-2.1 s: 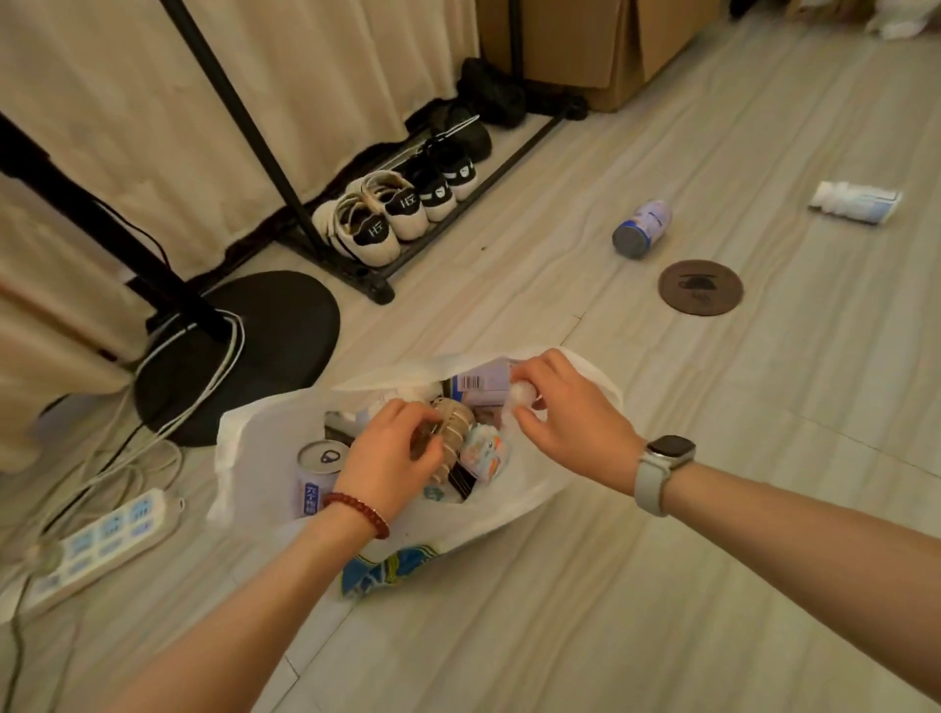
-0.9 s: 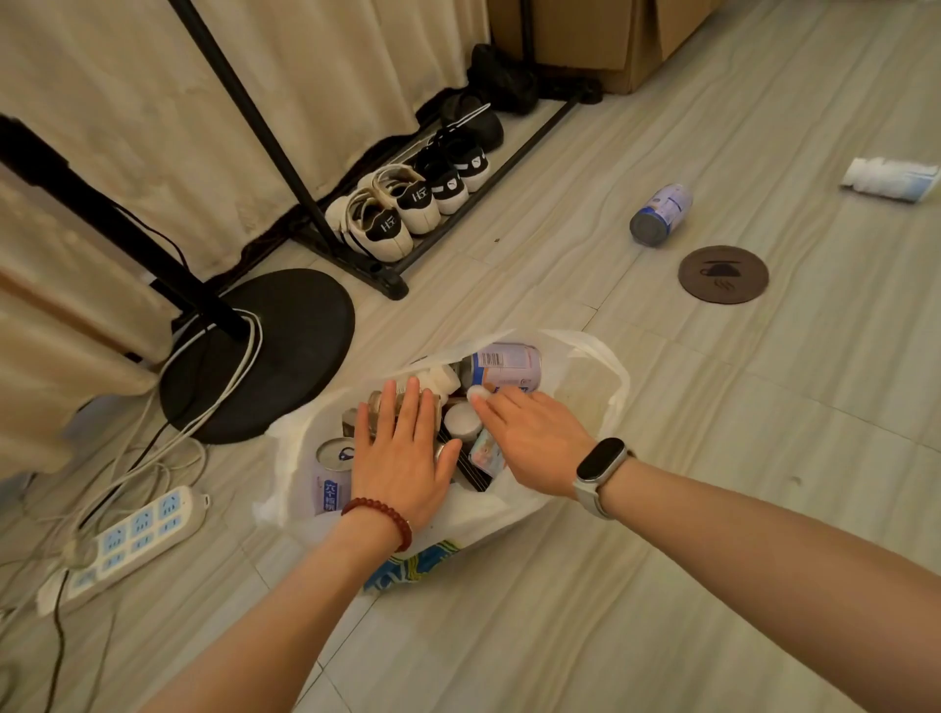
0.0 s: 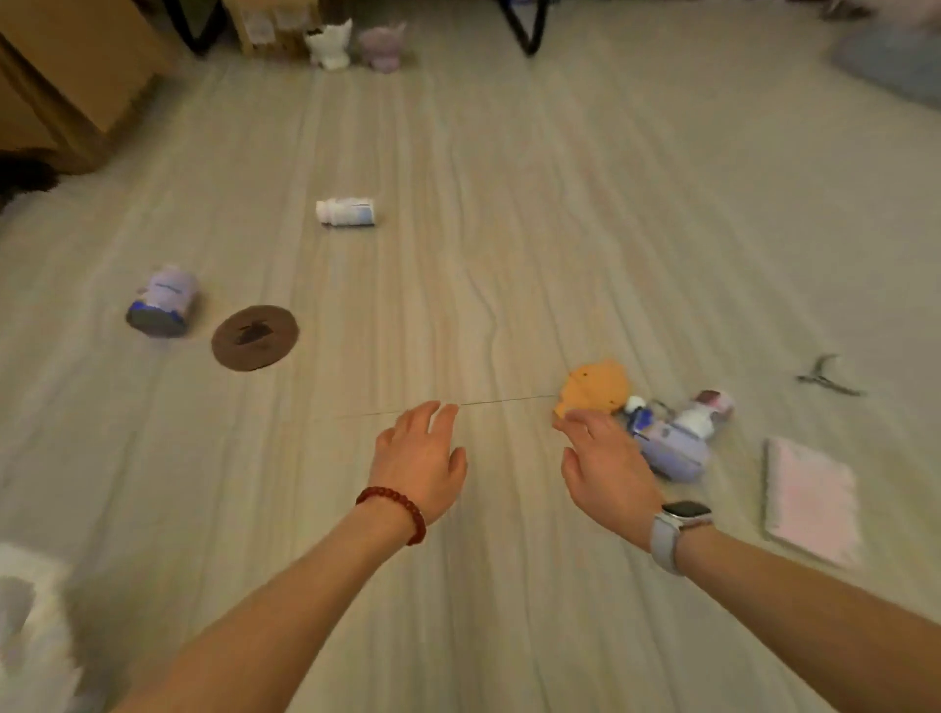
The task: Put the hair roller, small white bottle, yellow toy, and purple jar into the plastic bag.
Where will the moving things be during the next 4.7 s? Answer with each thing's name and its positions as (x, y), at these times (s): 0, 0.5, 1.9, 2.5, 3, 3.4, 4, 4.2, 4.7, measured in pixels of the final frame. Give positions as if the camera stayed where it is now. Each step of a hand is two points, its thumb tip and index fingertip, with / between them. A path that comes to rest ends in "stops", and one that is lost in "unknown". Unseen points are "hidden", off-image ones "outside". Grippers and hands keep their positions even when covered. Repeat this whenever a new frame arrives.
white plastic bag: (32, 632) (32, 632) (32, 632) outside outside outside outside outside outside
yellow toy: (594, 391) (616, 380) outside outside outside stops
purple can: (670, 447) (652, 439) outside outside hidden hidden hidden hidden hidden
left hand: (461, 438)/(452, 395) (615, 404)/(610, 367) outside outside unknown
right hand: (568, 455)/(557, 439) (637, 487)/(659, 445) outside outside outside outside/(72, 575) outside outside outside

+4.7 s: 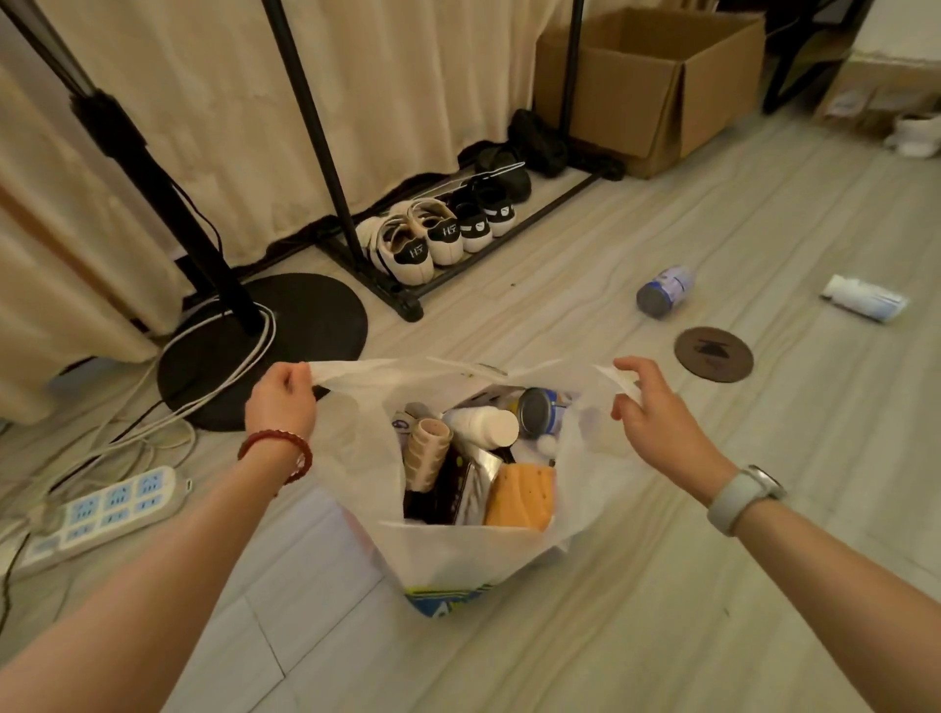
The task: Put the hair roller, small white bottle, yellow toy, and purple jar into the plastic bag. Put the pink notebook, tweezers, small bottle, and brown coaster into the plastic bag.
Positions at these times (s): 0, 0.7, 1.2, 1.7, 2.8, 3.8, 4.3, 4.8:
left hand: (296, 361)/(307, 374) (500, 438)/(498, 376) (583, 453)/(561, 382) unknown
right hand: (620, 397)/(609, 365) (559, 484)/(550, 433) (745, 449)/(701, 412) unknown

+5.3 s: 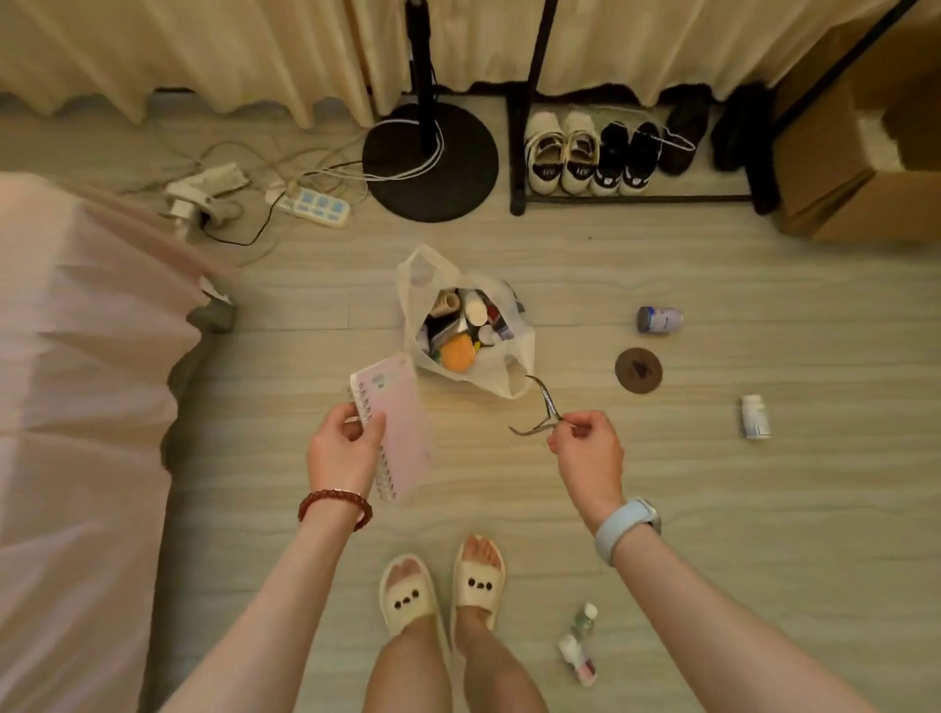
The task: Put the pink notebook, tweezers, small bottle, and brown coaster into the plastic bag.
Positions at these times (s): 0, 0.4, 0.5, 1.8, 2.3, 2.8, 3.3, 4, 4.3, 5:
pink spiral notebook: (393, 426) (420, 341) (425, 332) (472, 310) stops
metal tweezers (nippers): (544, 413) (490, 313) (487, 305) hidden hidden hidden hidden hidden hidden hidden
left hand: (380, 410)/(370, 402) (414, 314)/(411, 313) (421, 304)/(419, 304) (458, 292)/(444, 256) (433, 276)/(427, 283) (425, 246)/(421, 257) (408, 254)/(409, 270) (423, 265)/(402, 255) (486, 256)/(481, 227) (663, 652)/(674, 617)
right hand: (559, 425)/(558, 420) (502, 317)/(502, 320) (501, 309)/(501, 313) (540, 304)/(535, 306) (486, 353)/(495, 367) (540, 309)/(534, 309) (550, 296)/(544, 285) (546, 303)/(555, 283) (580, 292)/(588, 286) outside

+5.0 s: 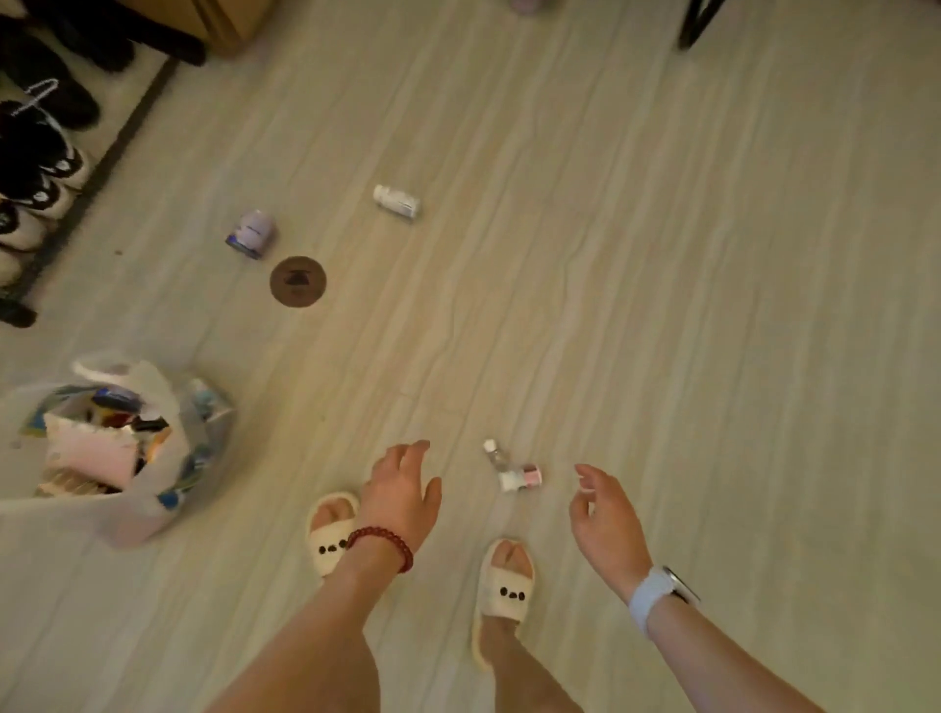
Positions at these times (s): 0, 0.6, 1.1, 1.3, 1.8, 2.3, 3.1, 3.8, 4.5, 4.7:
purple can: (251, 234) (251, 234) (251, 234) (251, 234) (251, 234) (251, 234) (251, 234) (251, 224) (153, 212) (52, 284)
small clear glass bottle with white cap: (496, 454) (497, 453) (388, 427) (234, 420) (47, 443) hidden hidden hidden hidden hidden
white bottle with pink label: (520, 478) (517, 479) (457, 435) (328, 401) (50, 421) (35, 407) outside hidden hidden hidden
white bottle with blue label: (397, 201) (397, 201) (397, 201) (397, 201) (397, 201) (397, 201) (397, 201) (378, 192) (246, 214) (120, 244)
left hand: (434, 472)/(424, 435) (492, 461)/(506, 447) (397, 426)/(386, 412) (244, 404)/(231, 406) (43, 441)/(36, 448) (74, 443)/(44, 440) outside (274, 210)/(237, 188) (179, 207)/(132, 192) (82, 263)/(18, 260)
right hand: (578, 495)/(574, 467) (530, 486)/(521, 461) (457, 453)/(463, 437) (336, 420)/(350, 403) (86, 435)/(112, 425) (104, 431)/(93, 408) (118, 195)/(130, 176) (365, 187)/(369, 162) (219, 206)/(206, 188) (98, 237)/(81, 218)

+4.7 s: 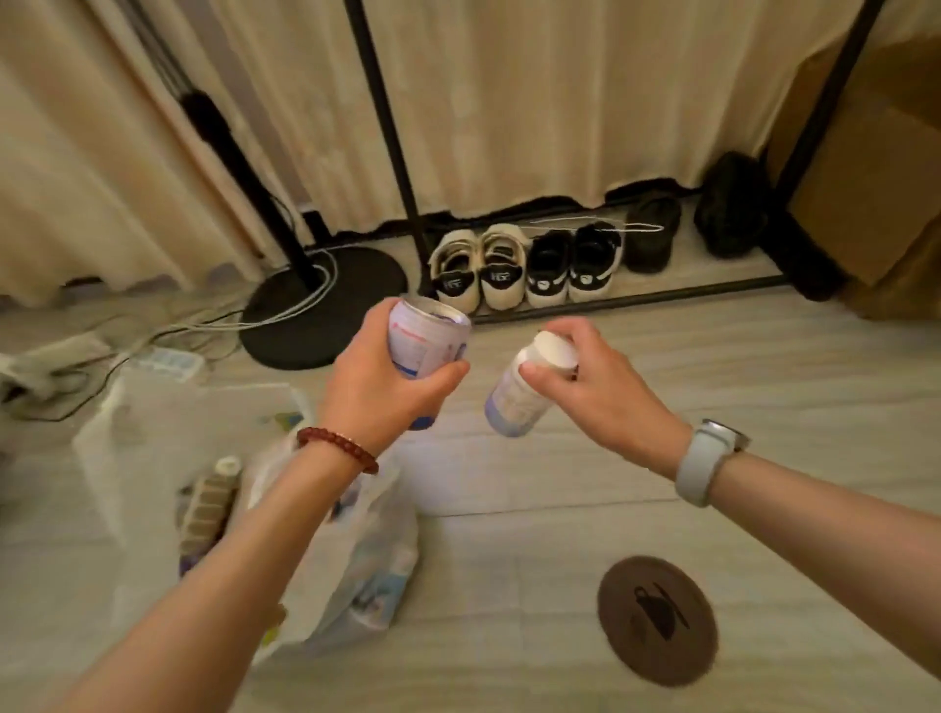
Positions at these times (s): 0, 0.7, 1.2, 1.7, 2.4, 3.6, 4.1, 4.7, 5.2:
white plastic bag: (257, 515) (257, 515) (257, 515) (257, 515) (257, 515) (205, 529) (220, 546) (273, 533) (273, 533)
purple can: (423, 350) (259, 463) (210, 505) stops
white bottle with blue label: (529, 385) (246, 431) (247, 441) (247, 441) hidden hidden hidden hidden (339, 429)
round brown coaster: (657, 620) (657, 620) (657, 620) (657, 620) (617, 586) (112, 375) (127, 558) stops
left hand: (465, 364)/(422, 304) (266, 472)/(230, 434) (269, 471)/(283, 425) (410, 365)/(403, 335) (534, 539)/(531, 504) (50, 438)/(54, 445) (128, 461)/(139, 476) (255, 442)/(269, 411) (255, 439)/(264, 413)
right hand: (519, 358)/(534, 324) (254, 441)/(262, 409) (304, 507)/(286, 473) (512, 466)/(503, 432) (595, 538)/(595, 535) (188, 323)/(173, 319) (277, 403)/(303, 370) (314, 444)/(303, 439) (339, 432)/(340, 423)

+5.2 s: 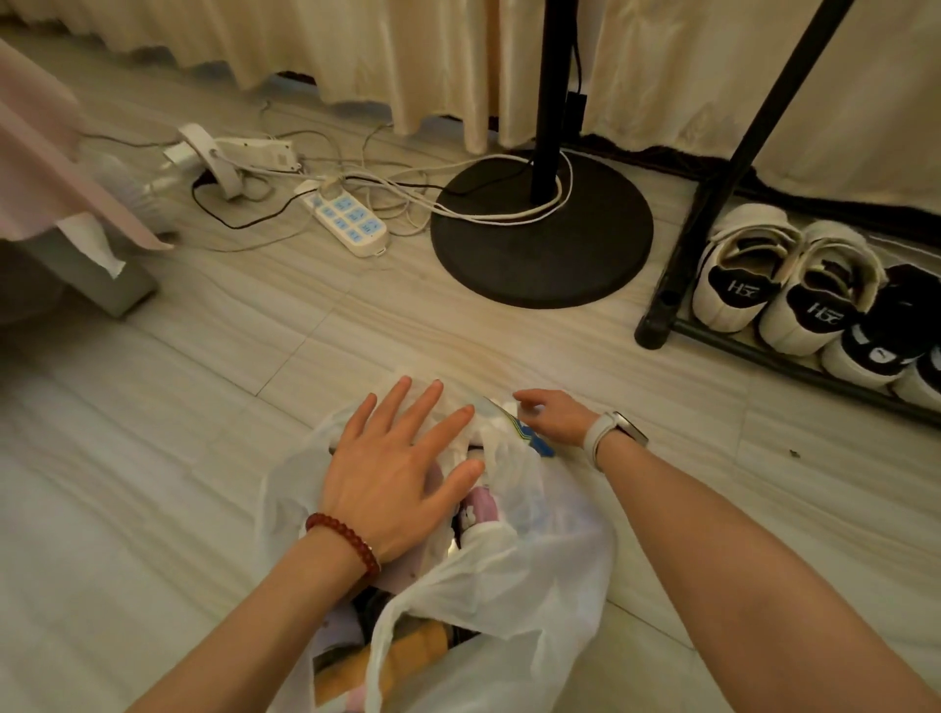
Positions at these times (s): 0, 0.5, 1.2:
white plastic bag: (441, 573) (441, 573) (385, 631)
white bottle with blue label: (515, 410) (535, 353) (383, 570)
left hand: (478, 461)/(475, 391) (490, 473)/(466, 392) (252, 378)/(260, 430)
right hand: (514, 415)/(513, 397) (575, 361)/(579, 344) (422, 509)/(417, 460)

